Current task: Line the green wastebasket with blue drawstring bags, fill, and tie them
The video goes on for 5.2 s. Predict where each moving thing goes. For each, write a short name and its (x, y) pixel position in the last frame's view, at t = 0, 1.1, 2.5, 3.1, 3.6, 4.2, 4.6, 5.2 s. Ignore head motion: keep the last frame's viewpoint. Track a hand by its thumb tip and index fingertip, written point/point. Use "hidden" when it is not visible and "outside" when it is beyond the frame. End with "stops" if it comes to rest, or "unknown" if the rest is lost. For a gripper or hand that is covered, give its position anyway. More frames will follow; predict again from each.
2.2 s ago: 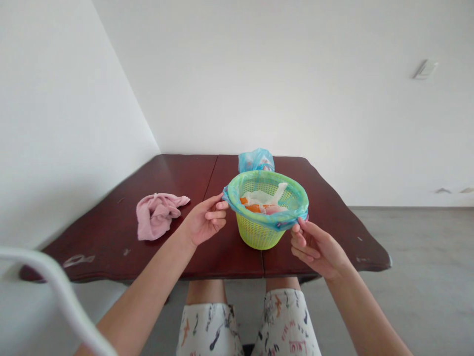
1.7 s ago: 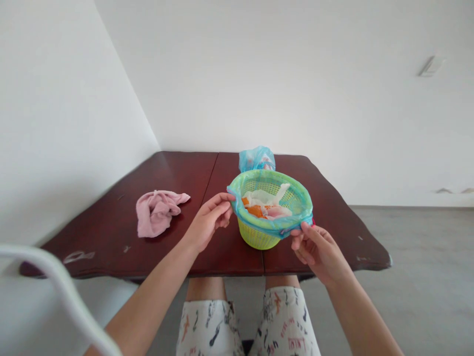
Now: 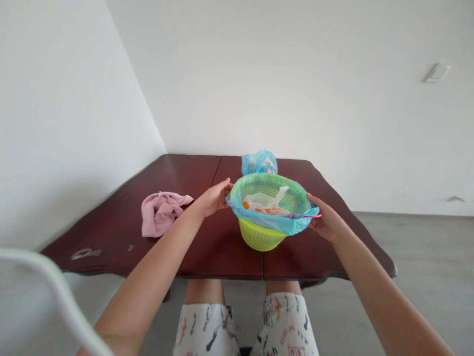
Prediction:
blue drawstring bag with scraps: (268, 205) (264, 204) (262, 201) (271, 212) (256, 217) (258, 218) (256, 219) (260, 201)
left hand: (234, 179)/(237, 192) (241, 167)/(237, 175) (222, 183)/(216, 180) (244, 196)/(243, 185) (261, 200)/(251, 190) (248, 193)/(247, 195) (253, 200)/(249, 201) (226, 170)/(219, 178)
right hand: (302, 196)/(303, 207) (288, 187)/(287, 181) (301, 208)/(306, 215) (305, 206)/(313, 197) (247, 202)/(253, 208) (251, 198)/(257, 205) (246, 201)/(253, 207) (291, 197)/(296, 187)

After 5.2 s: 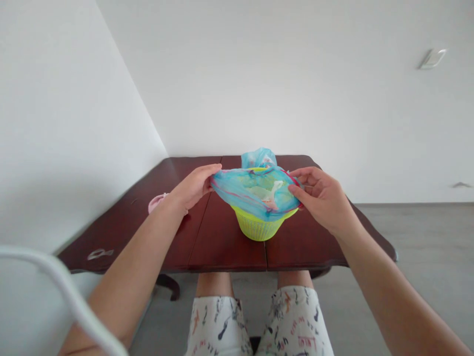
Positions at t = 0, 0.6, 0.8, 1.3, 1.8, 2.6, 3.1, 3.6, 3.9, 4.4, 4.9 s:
blue drawstring bag with scraps: (258, 194) (261, 193) (263, 197) (261, 199) (257, 210) (265, 200) (271, 202) (272, 206) (263, 201) (257, 200) (262, 201)
left hand: (224, 167)/(218, 175) (208, 156)/(204, 168) (212, 165)/(206, 173) (225, 173)/(220, 169) (225, 174)/(228, 173) (196, 189)/(190, 201) (281, 155)/(276, 156) unknown
right hand: (285, 187)/(291, 178) (326, 201)/(334, 200) (337, 201)/(344, 200) (300, 181)/(300, 179) (239, 191)/(244, 197) (307, 189)/(301, 177) (295, 156)/(282, 159) (283, 152)/(263, 154) (277, 163)/(277, 166) (267, 186)/(259, 188) (267, 169)/(259, 177)

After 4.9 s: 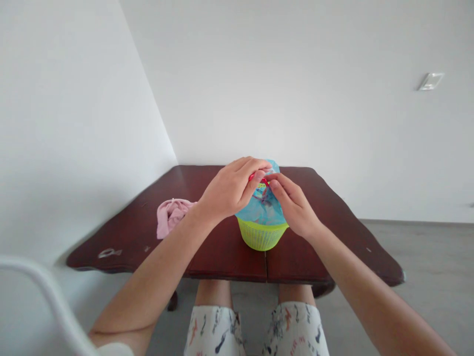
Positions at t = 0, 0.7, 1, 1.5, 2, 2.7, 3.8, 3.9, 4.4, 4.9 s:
blue drawstring bag with scraps: (262, 207) (264, 200) (268, 206) (269, 208) (274, 209) (267, 215) (267, 209) (267, 209) (264, 207) (266, 211)
left hand: (266, 175)/(275, 172) (229, 164)/(249, 181) (235, 188)/(240, 209) (268, 212)/(257, 199) (269, 213)/(269, 207) (259, 216)/(263, 215) (252, 206)/(250, 207) (252, 205)/(246, 207) (241, 189)/(242, 200) (253, 224)/(246, 200)
right hand: (267, 179)/(261, 185) (296, 166)/(297, 175) (285, 177)/(290, 186) (302, 194)/(296, 202) (317, 215)/(305, 222) (264, 213)/(264, 199) (279, 193)/(276, 195) (280, 190)/(278, 193) (293, 188)/(294, 193) (285, 188)/(287, 211)

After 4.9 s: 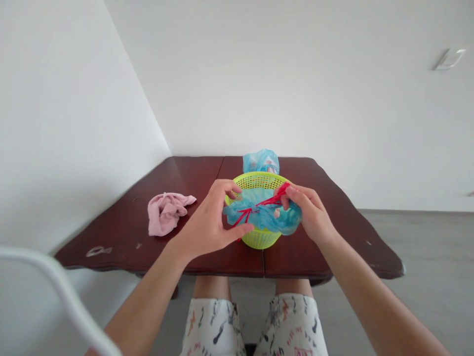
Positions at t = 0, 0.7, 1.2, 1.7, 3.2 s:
blue drawstring bag with scraps: (264, 211) (254, 216) (256, 214) (244, 213) (267, 206)
left hand: (249, 224)/(241, 198) (226, 228)/(222, 217) (209, 223)/(211, 222) (186, 208)/(187, 207) (246, 201)/(242, 167)
right hand: (285, 185)/(288, 210) (272, 206)/(285, 219) (279, 190)/(294, 203) (279, 191)/(294, 204) (298, 189)/(297, 175)

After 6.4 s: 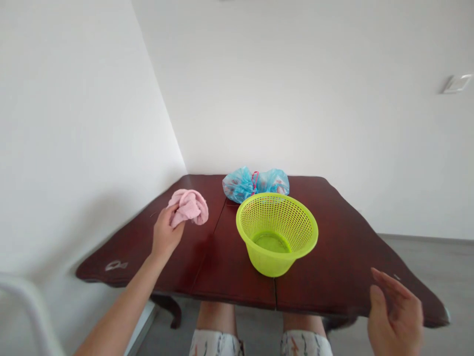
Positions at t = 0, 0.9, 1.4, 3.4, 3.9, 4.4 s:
pink cloth: (189, 207) (274, 206) (274, 253) (269, 226) (246, 243) (192, 227)
left hand: (184, 218)/(182, 207) (265, 257)/(257, 224) (243, 275)/(229, 241) (259, 247)/(247, 219) unknown
right hand: (368, 284)/(377, 271) (270, 212)/(272, 199) (291, 251)/(281, 254) (283, 230)/(273, 227) (238, 268)/(248, 235) (241, 314)/(236, 284)

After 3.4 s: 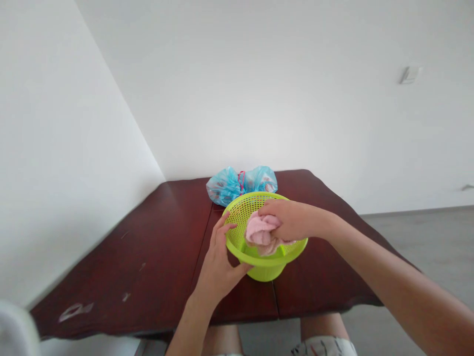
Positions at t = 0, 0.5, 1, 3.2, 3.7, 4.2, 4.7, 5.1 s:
filled blue drawstring bag: (261, 180) (261, 180) (261, 180) hidden (331, 247) (339, 287) (340, 280) (337, 291)
pink cloth: (263, 232) (239, 266) (171, 248) (183, 236) (179, 246) stops
right hand: (278, 233)/(267, 232) (232, 296)/(240, 254) (242, 343)/(232, 313) unknown

